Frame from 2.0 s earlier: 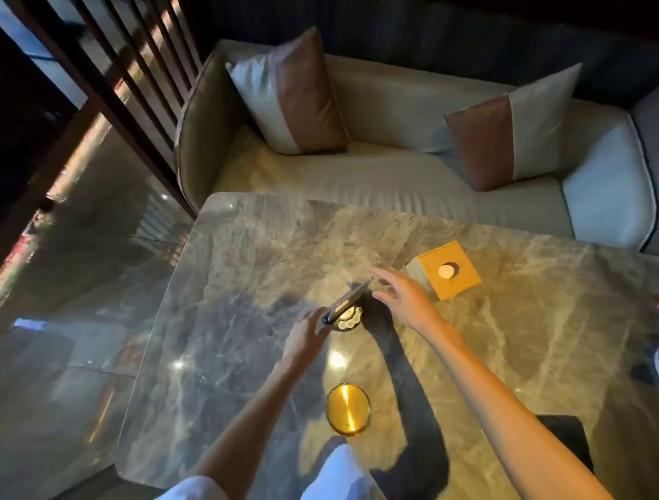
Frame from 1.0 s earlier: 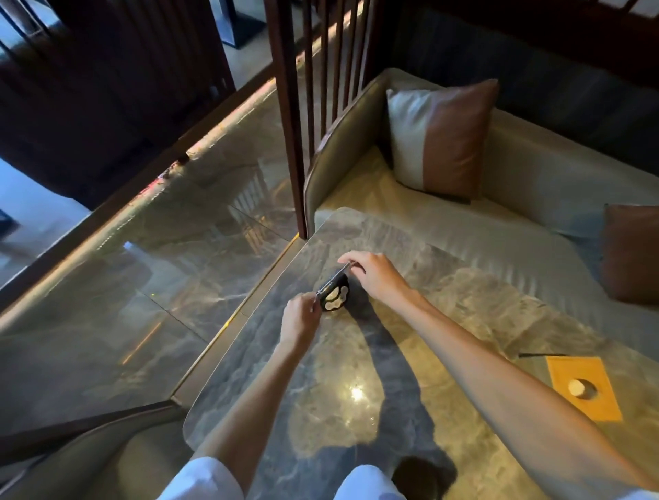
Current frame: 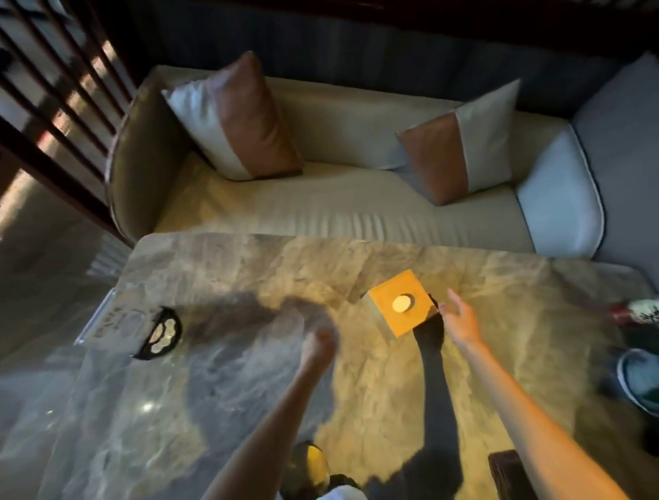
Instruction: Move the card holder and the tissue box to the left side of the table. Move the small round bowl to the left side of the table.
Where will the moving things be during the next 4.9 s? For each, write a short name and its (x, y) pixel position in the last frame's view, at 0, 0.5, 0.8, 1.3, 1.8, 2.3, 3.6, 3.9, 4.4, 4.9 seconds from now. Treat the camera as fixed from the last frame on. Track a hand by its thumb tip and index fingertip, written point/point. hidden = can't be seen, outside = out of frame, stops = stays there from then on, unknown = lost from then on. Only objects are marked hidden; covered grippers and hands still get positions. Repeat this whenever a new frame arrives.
orange tissue box: (401, 304) (387, 305) (295, 314) (235, 322) stops
small round gold bowl: (307, 469) (307, 469) (307, 469) (307, 469) (307, 469) (307, 474) (167, 418) stops
left hand: (333, 338)/(337, 352) (388, 338)/(384, 316) (289, 355)/(294, 331) (229, 363)/(235, 344) (259, 480)/(267, 467) outside/(273, 482) (127, 451)/(147, 426) (125, 451)/(142, 424) (159, 444)/(169, 432) (355, 461)/(361, 467)
right hand: (439, 307)/(446, 293) (412, 320)/(405, 303) (322, 325)/(317, 309) (257, 328)/(257, 307) (345, 435)/(334, 432) (346, 489)/(337, 462) (180, 426)/(188, 395) (181, 428)/(190, 394) (255, 428)/(251, 420) outside/(478, 477)

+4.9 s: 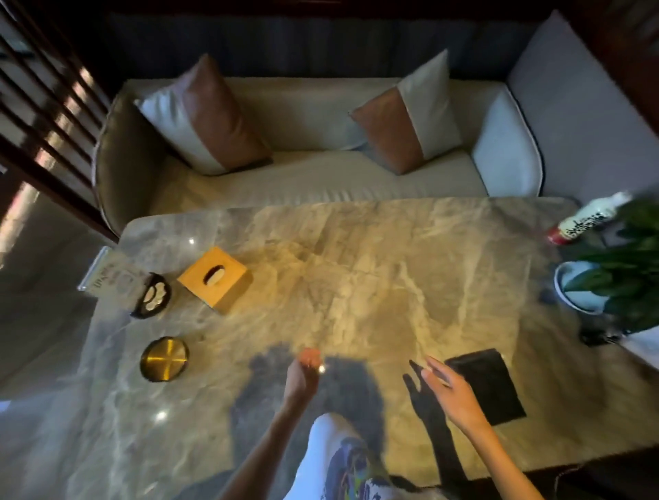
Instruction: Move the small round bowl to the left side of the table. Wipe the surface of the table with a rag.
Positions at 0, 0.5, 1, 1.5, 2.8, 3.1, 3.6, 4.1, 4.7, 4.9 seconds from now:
dark folded rag: (488, 386) (488, 386) (489, 383) (483, 350) (435, 345) (463, 294) (418, 293) (363, 305) (380, 284) (369, 330)
left hand: (318, 357)/(326, 365) (463, 389)/(470, 396) (491, 408)/(492, 409) (512, 376)/(505, 368) (385, 354)/(399, 338) (338, 340)/(328, 314) (323, 357)/(307, 335) stops
right hand: (423, 377)/(424, 362) (509, 384)/(505, 370) (510, 391)/(501, 374) (490, 335)/(481, 363) (480, 352)/(458, 329) (467, 286)/(447, 285) (409, 291)/(412, 276) (350, 319)/(345, 301) (358, 287)/(365, 269) (350, 346)/(349, 324)

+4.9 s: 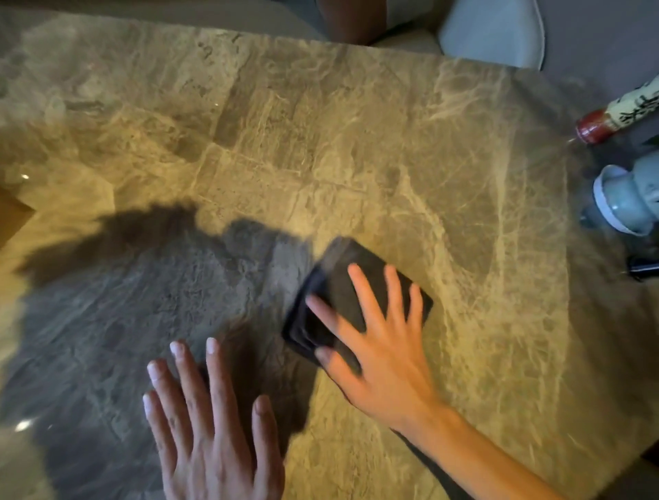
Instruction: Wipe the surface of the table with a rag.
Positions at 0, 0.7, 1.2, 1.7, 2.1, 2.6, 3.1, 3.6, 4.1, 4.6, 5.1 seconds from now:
dark folded rag: (356, 304) (442, 291) (434, 332) (443, 337) (375, 385) (358, 363) (366, 354) (311, 213) (313, 476) outside outside
left hand: (259, 396)/(207, 344) (258, 394)/(208, 340) (264, 399)/(211, 342) (263, 400)/(216, 340) (261, 405)/(212, 342) (255, 408)/(203, 345) (257, 401)/(212, 342) (234, 425)/(188, 360) outside outside unknown
right hand: (321, 348)/(316, 299) (409, 304)/(415, 261) (410, 367)/(401, 322) (419, 373)/(410, 327) (347, 443)/(327, 390) (332, 421)/(312, 371) (342, 405)/(325, 354) (266, 265)/(266, 207) outside outside outside

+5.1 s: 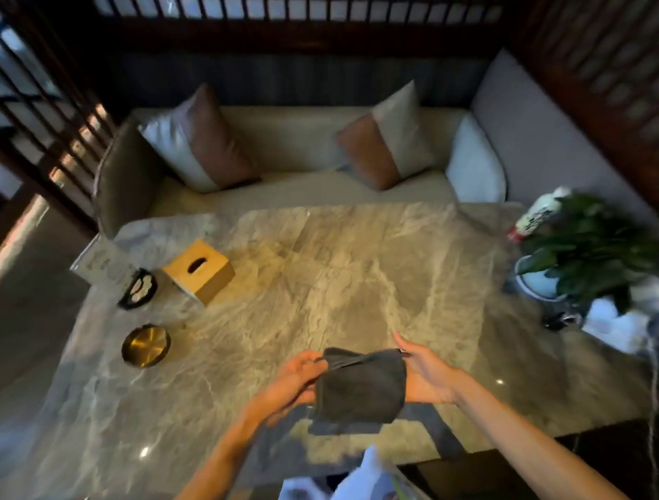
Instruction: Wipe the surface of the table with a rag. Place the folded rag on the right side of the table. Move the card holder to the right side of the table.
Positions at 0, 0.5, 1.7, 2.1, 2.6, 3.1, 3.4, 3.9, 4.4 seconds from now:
dark folded rag: (359, 387) (456, 343) (482, 296) stops
left hand: (334, 372)/(329, 370) (444, 315)/(435, 319) (485, 331)/(483, 321) (492, 330)/(480, 304) (356, 307)/(349, 316) (206, 363)/(208, 369) (141, 335)/(145, 344) (90, 279)/(86, 278) (73, 255)/(80, 265)
right hand: (387, 337)/(362, 364) (498, 327)/(484, 323) (528, 311)/(524, 317) (526, 323)/(520, 313) (416, 306)/(412, 300) (306, 333)/(309, 323) (250, 299)/(255, 288) (98, 234)/(78, 222) (104, 239)/(89, 230)

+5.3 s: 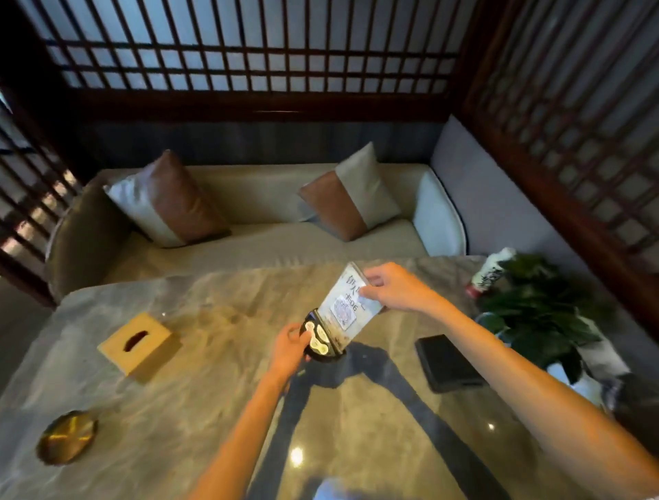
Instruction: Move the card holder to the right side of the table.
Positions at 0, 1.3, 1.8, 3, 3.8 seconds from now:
clear card holder with black base: (342, 312) (542, 392) (555, 439) (543, 444) (544, 446)
left hand: (310, 335)/(310, 332) (510, 400)/(502, 403) (552, 451)/(547, 452) (547, 456)/(541, 450) (546, 453)/(536, 449)
right hand: (364, 292)/(355, 294) (613, 382)/(597, 371) (632, 433)/(617, 424) (631, 449)/(618, 439) (617, 448)/(607, 437)

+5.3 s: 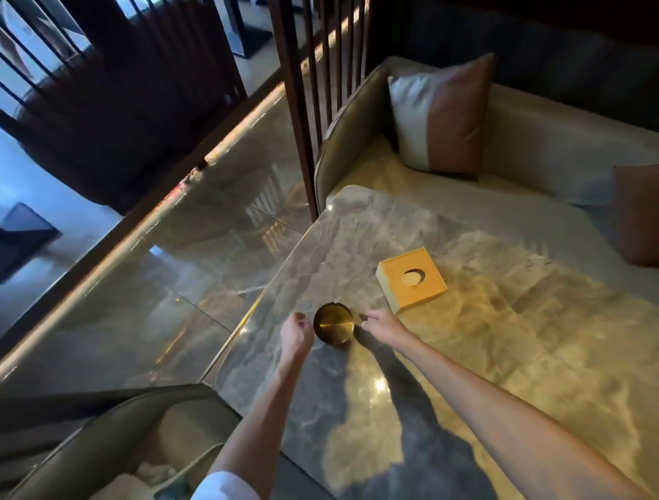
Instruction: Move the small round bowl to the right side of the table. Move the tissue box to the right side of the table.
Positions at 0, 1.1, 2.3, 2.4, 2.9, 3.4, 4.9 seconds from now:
small round gold bowl: (334, 324) (510, 451) outside outside outside outside hidden
left hand: (306, 322)/(312, 324) (478, 457)/(482, 464) outside outside outside outside (418, 282)/(396, 272)
right hand: (364, 326)/(362, 320) (537, 485)/(523, 457) outside outside outside outside (433, 269)/(433, 265)

